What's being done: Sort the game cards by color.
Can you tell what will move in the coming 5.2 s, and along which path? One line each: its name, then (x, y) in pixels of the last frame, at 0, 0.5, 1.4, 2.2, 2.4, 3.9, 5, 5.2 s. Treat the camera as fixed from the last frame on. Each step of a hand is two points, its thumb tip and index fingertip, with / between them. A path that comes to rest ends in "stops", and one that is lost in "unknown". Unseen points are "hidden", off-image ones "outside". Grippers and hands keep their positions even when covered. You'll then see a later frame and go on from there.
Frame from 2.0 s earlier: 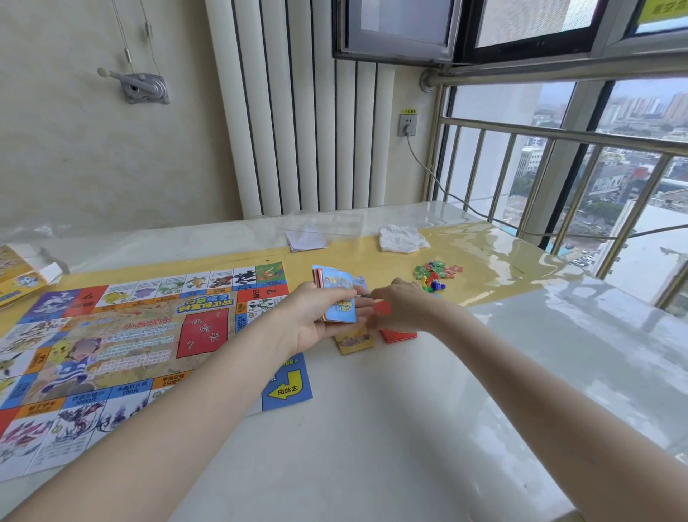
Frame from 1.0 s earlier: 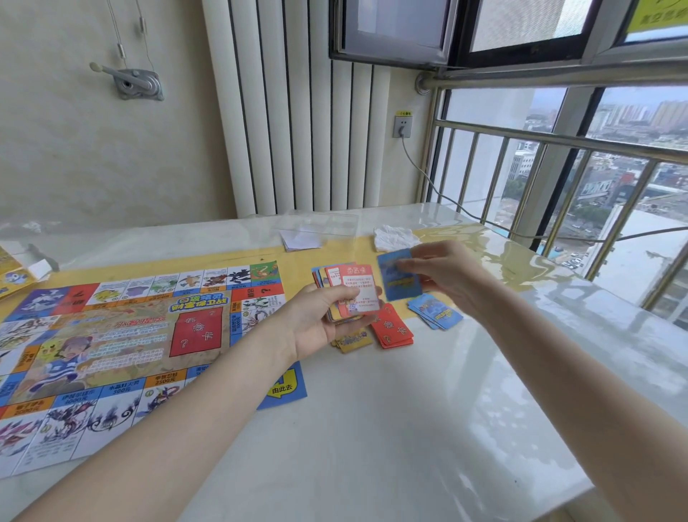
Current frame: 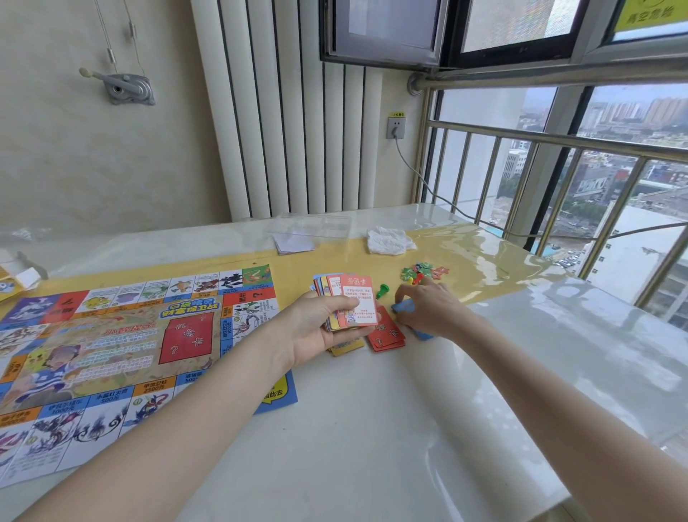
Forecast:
stack of mixed game cards: (346, 300) (326, 298) (308, 299) (295, 293) (302, 290) (340, 305) (298, 298) (300, 297)
small bunch of red game cards: (358, 300) (350, 295) (346, 293) (330, 279) (342, 281) (381, 323) stops
small bunch of yellow game cards: hidden hidden hidden (293, 289) (301, 286) (343, 305) (329, 294) (332, 294)
left hand: (360, 309)/(364, 294) (349, 302)/(355, 291) (343, 294)/(339, 286) (326, 287)/(316, 282) (337, 287)/(327, 278) (367, 309)/(364, 303) (329, 300)/(328, 285) (320, 293)/(321, 286)
right hand: (394, 310)/(394, 295) (350, 291)/(355, 292) (352, 288)/(352, 287) (367, 263)/(359, 256) (355, 260)/(353, 277) (387, 346)/(353, 306) (341, 288)/(347, 289) (343, 289)/(351, 291)

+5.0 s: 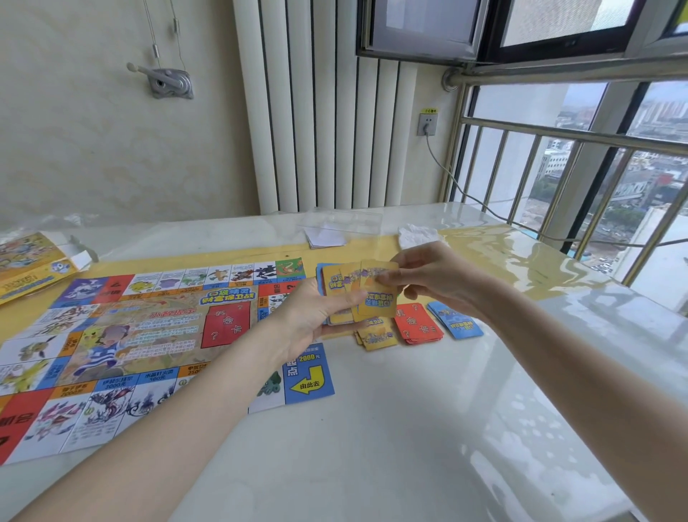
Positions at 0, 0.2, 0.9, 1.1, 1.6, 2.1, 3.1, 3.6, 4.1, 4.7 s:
stack of mixed game cards: (337, 292) (339, 291) (324, 291) (321, 289) (327, 294) (324, 306) (331, 292) (361, 288) (395, 290) (379, 284)
small bunch of yellow game cards: (368, 290) (370, 289) (365, 289) (366, 287) (381, 292) (373, 329) stops
blue game card: hidden hidden hidden hidden (333, 294) (327, 307) (339, 291) (409, 264) (457, 314) (462, 318)
yellow game card: hidden hidden hidden hidden hidden hidden hidden (370, 288) (407, 291) (422, 279)
left hand: (369, 296)/(367, 280) (360, 287)/(360, 281) (348, 294)/(350, 281) (342, 292)/(345, 277) (345, 295)/(348, 286) (341, 313)/(340, 306) (355, 294)/(354, 285) (371, 288)/(370, 283) (404, 290)/(403, 286) (382, 279)/(387, 277)
right hand: (380, 283)/(386, 285) (382, 285)/(389, 287) (371, 290)/(377, 285) (379, 279)/(385, 275) (385, 288)/(376, 268) (368, 320)/(366, 298) (357, 272)/(362, 281) (407, 256)/(411, 258) (450, 308)/(454, 298) (423, 279)/(437, 289)

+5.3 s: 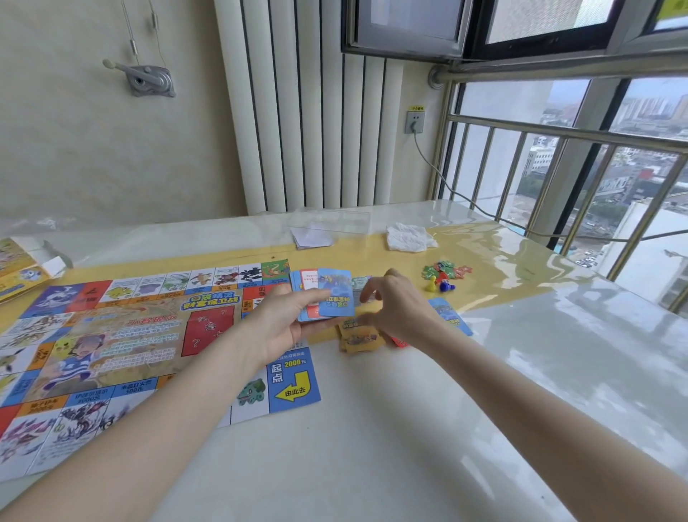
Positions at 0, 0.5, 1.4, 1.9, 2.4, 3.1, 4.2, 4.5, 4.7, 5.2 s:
stack of mixed game cards: (324, 294) (361, 292) (355, 297) (344, 299) (368, 287) (353, 280) (372, 298) (358, 290) (334, 291) (331, 294)
blue game card: (335, 293) (446, 292) (448, 321) (448, 321) (448, 321) (448, 321) hidden hidden hidden hidden
red game card: hidden (367, 293) (401, 256) (401, 324) stops
small bunch of blue game cards: hidden hidden (362, 297) (350, 299) (386, 283) (396, 275) (453, 318) (450, 328) stops
small bunch of yellow game cards: hidden hidden hidden hidden hidden hidden (382, 296) (376, 287) (374, 287) (369, 288)
left hand: (332, 296)/(331, 287) (370, 292)/(381, 287) (366, 294)/(377, 299) (357, 295)/(367, 298) (377, 277)/(397, 281) (379, 279)/(377, 275) (385, 296)/(382, 285) (372, 291)/(385, 284) (360, 295)/(367, 279) (351, 288)/(351, 283)
right hand: (358, 306)/(364, 295) (449, 287)/(449, 291) (418, 260)/(403, 262) (400, 323)/(402, 316) (394, 279)/(398, 293) (402, 275)/(404, 281) (438, 298)/(453, 296) (383, 284)/(386, 289) (378, 285)/(380, 287) (381, 284)/(381, 265)

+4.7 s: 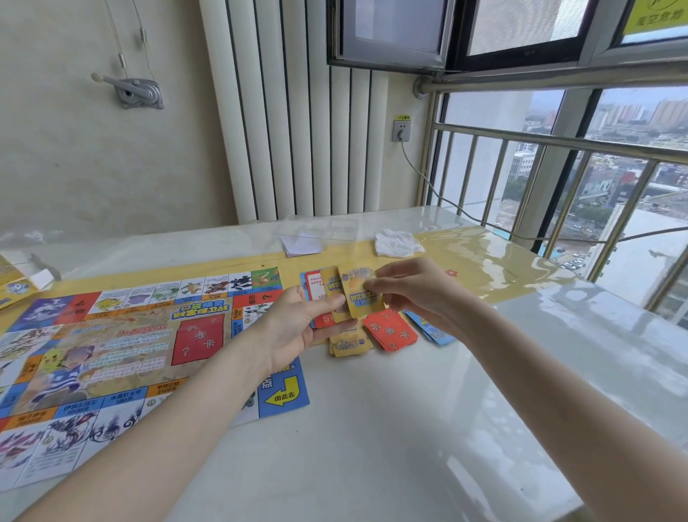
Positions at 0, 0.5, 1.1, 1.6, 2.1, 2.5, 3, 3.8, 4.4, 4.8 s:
stack of mixed game cards: (321, 297) (318, 300) (308, 295) (311, 303) (303, 327) (298, 315) (326, 308) (322, 289) (336, 293) (349, 315)
small bunch of yellow game cards: (359, 292) (352, 293) (350, 284) (346, 301) (336, 344) (342, 349) (352, 351) stops
small bunch of red game cards: (318, 298) (319, 300) (308, 296) (310, 304) (300, 329) (295, 316) (348, 301) (353, 287) (381, 288) (396, 320)
left hand: (346, 300)/(354, 285) (337, 293)/(337, 289) (325, 289)/(326, 284) (328, 298)/(337, 294) (315, 328)/(324, 327) (318, 307)/(325, 310) (335, 290)/(353, 295) (344, 291)/(345, 284) (361, 295)/(355, 287) (362, 319)/(365, 310)
right hand: (364, 290)/(366, 292) (367, 289)/(367, 271) (376, 276)/(381, 264) (352, 290)/(352, 295) (352, 317)/(369, 333) (336, 307)/(359, 314) (362, 288)/(363, 292) (366, 282)/(355, 290) (391, 285)/(390, 264) (403, 320)/(393, 293)

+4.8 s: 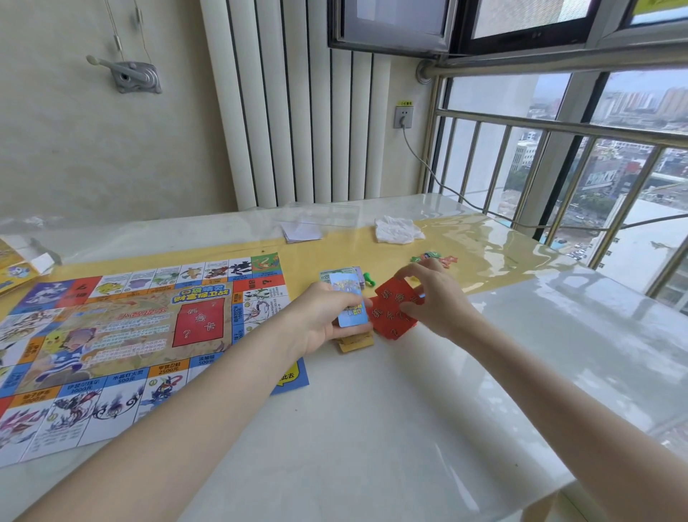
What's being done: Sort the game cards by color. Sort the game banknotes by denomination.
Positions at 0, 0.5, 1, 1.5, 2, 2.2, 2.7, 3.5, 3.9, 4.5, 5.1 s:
stack of mixed game cards: (348, 298) (350, 293) (323, 286) (304, 286) (308, 306) (301, 298) (385, 256) (431, 303) stops
small bunch of yellow game cards: (354, 340) (354, 340) (354, 340) (354, 340) (347, 321) (346, 320) (356, 326) stops
small bunch of red game cards: (394, 302) (389, 314) (396, 321) stops
left hand: (361, 302)/(364, 293) (359, 293)/(368, 289) (337, 289)/(348, 289) (310, 293)/(322, 295) (321, 311)/(324, 304) (313, 302)/(321, 303) (380, 270)/(380, 269) (404, 281)/(412, 276) (390, 259)/(404, 254) (331, 301)/(322, 274) (318, 288)/(318, 279)
right hand: (402, 304)/(392, 277) (373, 309)/(387, 305) (372, 318)/(366, 296) (363, 309)/(357, 284) (345, 340)/(335, 311) (345, 338)/(336, 310) (398, 262)/(406, 265) (435, 323)/(433, 290) (423, 298)/(421, 278) (346, 283)/(337, 275) (344, 268)/(333, 258)

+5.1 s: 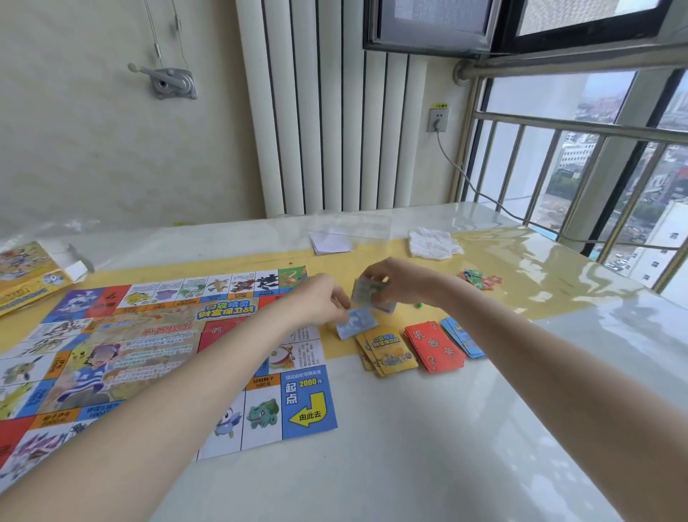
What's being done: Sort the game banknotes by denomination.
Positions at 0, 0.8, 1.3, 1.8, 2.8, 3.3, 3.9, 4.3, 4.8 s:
stack of game banknotes: (371, 295) (369, 299) (346, 330) (343, 334) (361, 359) (380, 357) (392, 357) (381, 359) (401, 370)
green game banknote: hidden (376, 294) (357, 318) (375, 323) (416, 401) stops
purple game banknote: hidden hidden hidden (352, 335) (372, 358) (406, 361) (427, 371) (476, 389) (487, 403)
pink game banknote: hidden hidden hidden hidden hidden hidden (397, 358) (389, 359) (411, 371)
left hand: (349, 310)/(349, 299) (358, 277)/(384, 289) (363, 337)/(374, 327) (357, 333)/(370, 323) (376, 365)/(380, 355) (402, 369)/(409, 355) (413, 365)/(411, 351) (407, 362)/(409, 358) (432, 378)/(429, 365)
right hand: (377, 289)/(365, 276) (364, 301)/(352, 288) (353, 322)/(362, 318) (373, 320)/(391, 327) (395, 344)/(405, 351) (417, 361)/(411, 353) (435, 363)/(440, 363) (484, 381)/(499, 387) (429, 349)/(452, 362)

